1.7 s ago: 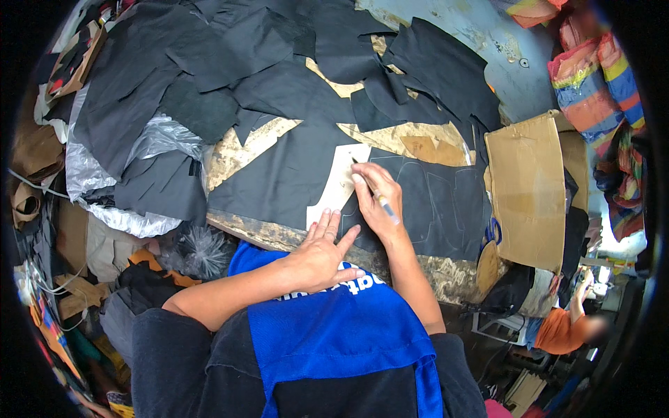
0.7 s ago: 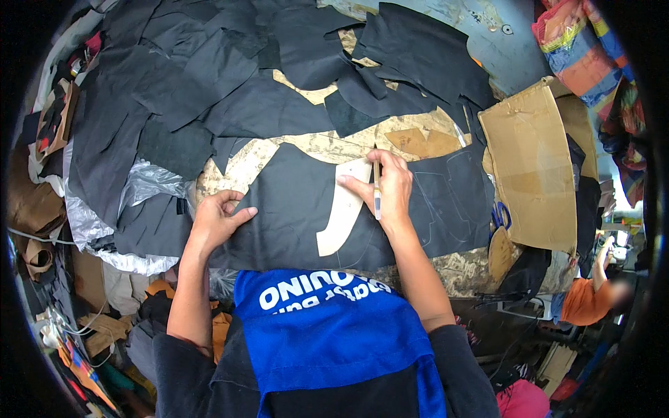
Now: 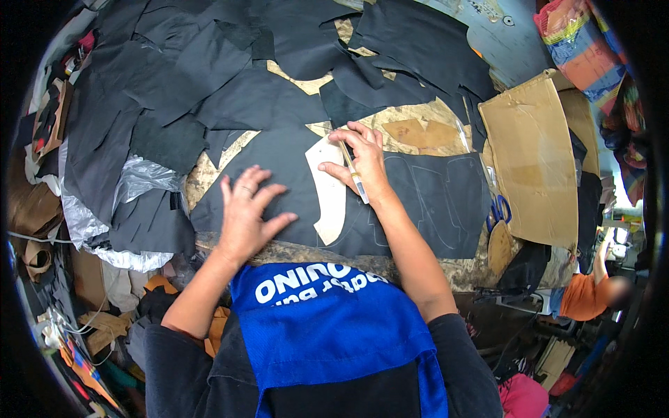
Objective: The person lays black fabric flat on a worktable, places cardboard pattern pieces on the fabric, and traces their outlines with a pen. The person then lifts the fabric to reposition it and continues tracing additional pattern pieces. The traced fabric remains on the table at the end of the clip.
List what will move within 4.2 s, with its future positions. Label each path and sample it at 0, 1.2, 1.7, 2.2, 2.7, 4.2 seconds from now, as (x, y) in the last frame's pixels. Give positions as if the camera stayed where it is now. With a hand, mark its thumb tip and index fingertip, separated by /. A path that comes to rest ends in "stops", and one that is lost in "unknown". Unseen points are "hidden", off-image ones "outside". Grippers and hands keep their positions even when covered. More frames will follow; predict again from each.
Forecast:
white and tan cardboard pattern: (329, 190) (301, 183) (311, 178) (385, 148) (436, 142) (320, 163)
clear marking pen: (352, 171) (332, 204) (363, 205) (376, 192) (429, 176) (354, 200)
black fabric sheet with traced outlines: (353, 204) (353, 204) (351, 197) (357, 204) (353, 192) (347, 182)
left hand: (289, 219)/(280, 190) (270, 185)/(243, 151) (262, 165)/(239, 154) (255, 165)/(257, 146) (240, 158)/(252, 146) (318, 207)/(305, 170)
right hand: (324, 169)/(335, 140) (303, 221)/(319, 174) (339, 195)/(356, 165) (369, 175)/(394, 157) (426, 164)/(445, 153) (337, 194)/(337, 174)

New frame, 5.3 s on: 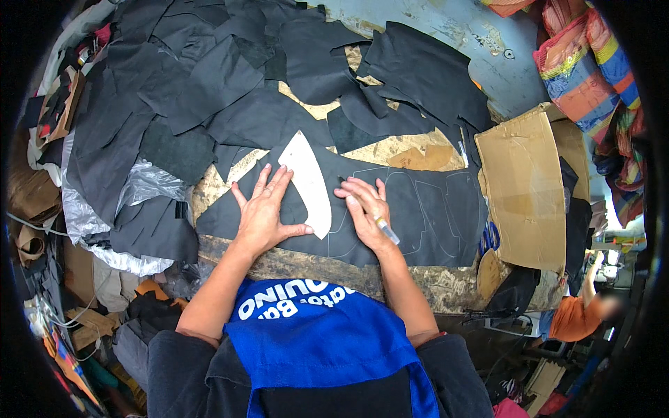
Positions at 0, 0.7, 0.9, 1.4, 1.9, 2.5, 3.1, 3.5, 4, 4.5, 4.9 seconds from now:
white and tan cardboard pattern: (309, 183) (309, 179) (300, 163) (350, 111) (438, 176) (407, 142) (360, 161) (359, 161) (359, 161) (399, 171) (426, 179)
clear marking pen: (374, 217) (338, 206) (332, 204) (362, 167) (428, 230) (431, 199) (356, 211) (354, 211) (354, 207) (391, 211) (416, 213)
black fabric sheet with traced outlines: (345, 209) (345, 209) (345, 209) (349, 166) (360, 159) (334, 153) stops
large rectangular black fabric piece: (104, 152) (104, 152) (104, 152) (104, 152) (104, 152) (104, 152) (104, 152) (107, 142) (40, 125) (174, 127) (305, 209)
left hand: (309, 239)/(287, 173) (300, 186)/(272, 145) (293, 165)/(274, 133) (278, 114)/(259, 80) (266, 120)/(251, 99) (146, 161)/(123, 153) (102, 174)/(73, 190) (88, 173)/(81, 182) unknown
right hand: (343, 200)/(341, 190) (309, 204)/(333, 172) (305, 210)/(330, 172) (350, 140)/(360, 132) (443, 214)/(443, 209) (405, 172)/(417, 170) (355, 183)/(365, 186) (355, 183)/(362, 185) (354, 182)/(361, 184) (398, 186)/(401, 186) (417, 195)/(423, 198)

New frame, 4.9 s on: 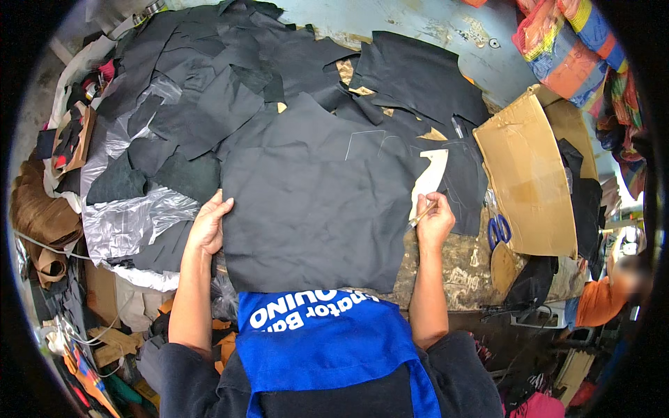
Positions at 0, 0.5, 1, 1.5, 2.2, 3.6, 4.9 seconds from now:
white and tan cardboard pattern: (429, 180) (420, 187) (430, 161) (487, 158) (518, 178) (470, 199) (392, 103)
clear marking pen: (423, 214) (426, 229) (448, 231) (511, 237) (528, 257) (481, 254) (441, 199)
large rectangular black fabric piece: (314, 219) (311, 217) (306, 205) (317, 198) (339, 201) (387, 256) (430, 105)
small irregular black fabric piece: (214, 110) (214, 110) (214, 110) (214, 110) (214, 110) (214, 110) (273, 111)
left hand: (235, 201)/(240, 185) (227, 176)/(237, 166) (202, 175)/(215, 158) (164, 161)/(185, 142) (177, 160)/(202, 139) (303, 292)/(319, 296) (267, 140)/(246, 99)
right hand: (422, 196)/(428, 199) (417, 203)/(425, 199) (420, 200)/(437, 188) (477, 200)/(500, 182) (501, 222)/(526, 199) (460, 228)/(474, 220) (401, 171)/(414, 148)

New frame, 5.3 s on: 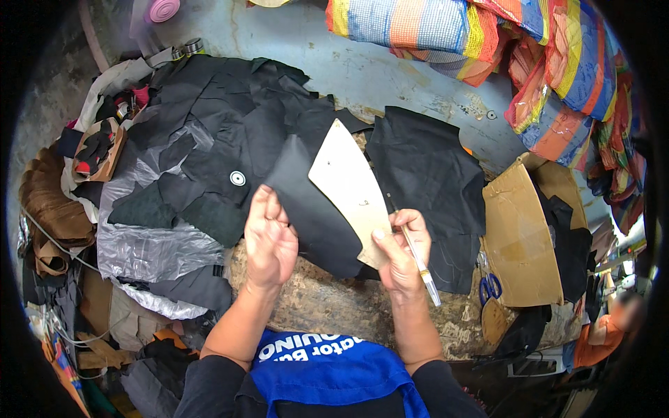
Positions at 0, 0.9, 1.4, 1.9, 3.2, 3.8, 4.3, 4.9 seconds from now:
white and tan cardboard pattern: (352, 191) (411, 202) (374, 250) (396, 200) (375, 252) (379, 247) (406, 242) (351, 263)
clear marking pen: (420, 264) (447, 276) (420, 285) (434, 244) (415, 299) (415, 294) (450, 299) (380, 311)
small irregular black fabric piece: (311, 214) (313, 218) (333, 283) hidden (288, 252) (280, 257) (323, 279) (319, 279)
left hand: (273, 223)/(274, 182) (251, 217)/(224, 174) (280, 292)/(291, 279) (166, 227)/(150, 192) (256, 234)/(284, 228) (184, 252)/(233, 215) (252, 265)/(269, 222) (281, 289)/(279, 268)
right hand: (376, 232)/(396, 219) (417, 243)/(436, 237) (398, 268)/(404, 262) (408, 219)/(418, 213) (382, 282)/(394, 269) (381, 279)/(392, 266) (415, 271)/(429, 263) (346, 285)/(359, 276)

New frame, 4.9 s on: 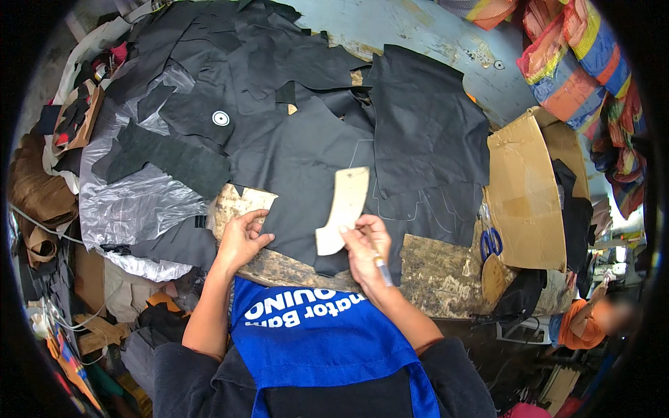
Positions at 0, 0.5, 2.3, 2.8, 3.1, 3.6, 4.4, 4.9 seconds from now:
white and tan cardboard pattern: (347, 207) (312, 212) (308, 208) (307, 202) (305, 204) (309, 202) (304, 213) (308, 207)
clear marking pen: (378, 261) (343, 239) (297, 219) (311, 202) (340, 158) (390, 168) (328, 227) (333, 239)
left hand: (270, 238)/(267, 214) (320, 269)/(317, 240) (331, 284)/(319, 250) (329, 276)/(315, 237) (327, 261)/(313, 222) (326, 247)/(313, 213) (308, 201)/(307, 191) (306, 223)/(299, 190)
right hand: (341, 231)/(355, 221) (334, 222)/(337, 211) (276, 235)/(281, 233) (292, 214)/(296, 211) (316, 171)/(320, 172) (357, 171)/(359, 175) (330, 219)/(331, 215) (297, 242)/(299, 242)

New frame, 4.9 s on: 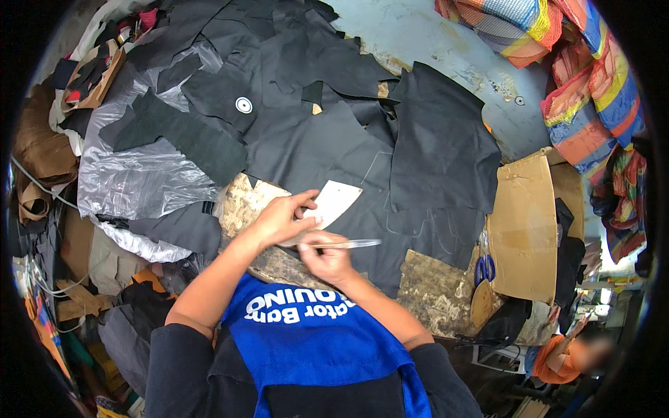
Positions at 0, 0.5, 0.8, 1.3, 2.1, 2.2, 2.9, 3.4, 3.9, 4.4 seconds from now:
white and tan cardboard pattern: (324, 210) (296, 193) (281, 188) (359, 233) (370, 237) (382, 238) (398, 239) (417, 248) stops
clear marking pen: (340, 245) (362, 235) (378, 231) (416, 257) (403, 269) (402, 269) (395, 265) (371, 258) (380, 313) (384, 318)
black fabric scrap with dark green back: (178, 129) (178, 129) (178, 129) (178, 129) (354, 165) (336, 175) (329, 193) (320, 180) (341, 195) (334, 195)
left hand: (314, 225)/(312, 191) (274, 221)/(257, 201) (270, 221)/(263, 211) (276, 220)/(269, 180) (160, 117)/(190, 105) (186, 146)/(227, 135) (301, 175)/(290, 175) (302, 197)/(319, 223) (254, 141)/(335, 147) (253, 135)/(322, 136)
right hand: (304, 243)/(306, 242) (335, 224)/(337, 222) (347, 221)/(344, 218) (388, 240)/(401, 226) (395, 246)/(409, 234) (394, 247)/(408, 233) (396, 245)/(418, 232) (360, 244)/(364, 239) (356, 299)/(365, 300) (355, 302)/(369, 311)

